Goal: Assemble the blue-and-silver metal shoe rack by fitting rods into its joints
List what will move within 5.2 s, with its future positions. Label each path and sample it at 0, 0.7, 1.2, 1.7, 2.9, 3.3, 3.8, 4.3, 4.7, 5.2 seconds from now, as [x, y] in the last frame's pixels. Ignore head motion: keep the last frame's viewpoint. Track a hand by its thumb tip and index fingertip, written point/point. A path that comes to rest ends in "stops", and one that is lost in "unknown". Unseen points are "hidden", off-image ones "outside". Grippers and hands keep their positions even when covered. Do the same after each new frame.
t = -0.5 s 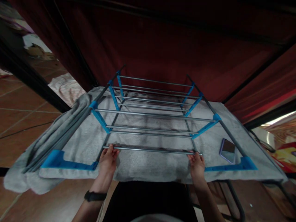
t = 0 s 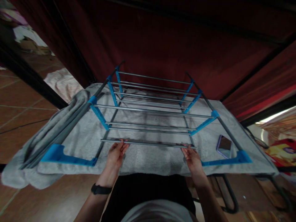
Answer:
silver metal rod: [149, 144] [150, 139] [152, 142] [154, 144] [148, 139] [152, 137] [152, 136] [151, 133] [152, 131] [150, 128]
left hand: [123, 143]/[121, 143] [125, 140]/[122, 139] [135, 143]/[134, 147] [140, 148]/[146, 144] [133, 147]/[139, 143] [137, 144]/[142, 141] [138, 143]/[142, 139] [136, 139]/[142, 134] [135, 136]/[142, 131] [137, 130]/[143, 126]
right hand: [186, 146]/[189, 148] [187, 137]/[190, 140] unknown

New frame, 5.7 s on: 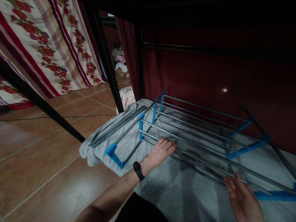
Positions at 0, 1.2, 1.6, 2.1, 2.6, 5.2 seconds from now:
silver metal rod: [185, 152] [186, 151] [186, 151] [183, 149] [181, 147] [179, 147]
blue-and-silver metal shoe rack: [191, 139] [191, 139] [187, 133] [186, 134] hidden hidden
left hand: [171, 149]/[176, 147] [137, 132]/[135, 129] [135, 120]/[142, 125] [136, 118]/[140, 126] unknown
right hand: [235, 178]/[238, 182] [195, 162]/[185, 150] [195, 163]/[185, 151] [168, 148]/[163, 139] [145, 131]/[142, 131] [145, 131]/[143, 130]

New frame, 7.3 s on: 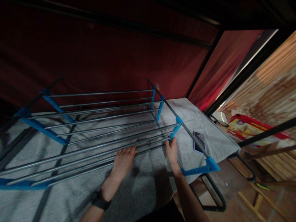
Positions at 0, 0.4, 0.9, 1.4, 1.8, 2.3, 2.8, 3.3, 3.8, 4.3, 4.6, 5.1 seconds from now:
blue-and-silver metal shoe rack: [116, 133] [115, 134] [115, 133] [115, 133] [118, 135] [118, 133] [118, 132] [121, 130] stops
silver metal rod: [118, 160] [117, 161] [118, 161] [118, 160] [119, 161] [121, 162] [122, 162] [126, 160] stops
left hand: [133, 152]/[136, 150] [134, 152]/[136, 150] [133, 153]/[136, 151] [134, 152]/[136, 152] [135, 152]/[136, 152] [137, 154]/[138, 152] [134, 157]/[136, 154] [44, 188]/[27, 186] [45, 184]/[43, 182] [46, 182]/[44, 181] unknown

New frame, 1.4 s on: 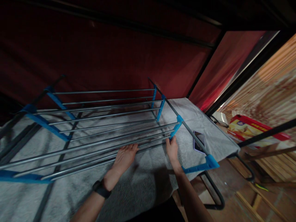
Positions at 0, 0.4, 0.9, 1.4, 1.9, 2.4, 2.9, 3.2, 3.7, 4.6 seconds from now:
blue-and-silver metal shoe rack: [117, 130] [120, 132] [120, 131] [120, 130] [122, 128] stops
silver metal rod: [119, 157] [121, 158] [122, 159] [123, 159] [127, 157] stops
left hand: [135, 150]/[137, 149] [135, 149]/[137, 149] [138, 151]/[139, 150] [134, 155]/[136, 152] [48, 182]/[31, 180] [48, 178]/[46, 176] [50, 177]/[47, 176] unknown

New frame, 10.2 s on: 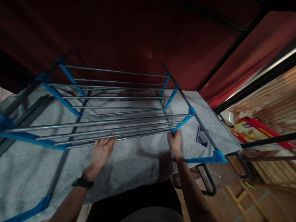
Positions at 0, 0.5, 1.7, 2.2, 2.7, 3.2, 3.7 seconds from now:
blue-and-silver metal shoe rack: [124, 118] [124, 119] [132, 115] [128, 118] [123, 119] stops
left hand: [114, 142]/[117, 140] [113, 143]/[117, 140] [63, 163]/[58, 158] [69, 150]/[66, 149] [73, 148]/[68, 151] [74, 158]/[69, 151] [136, 103]/[139, 102]

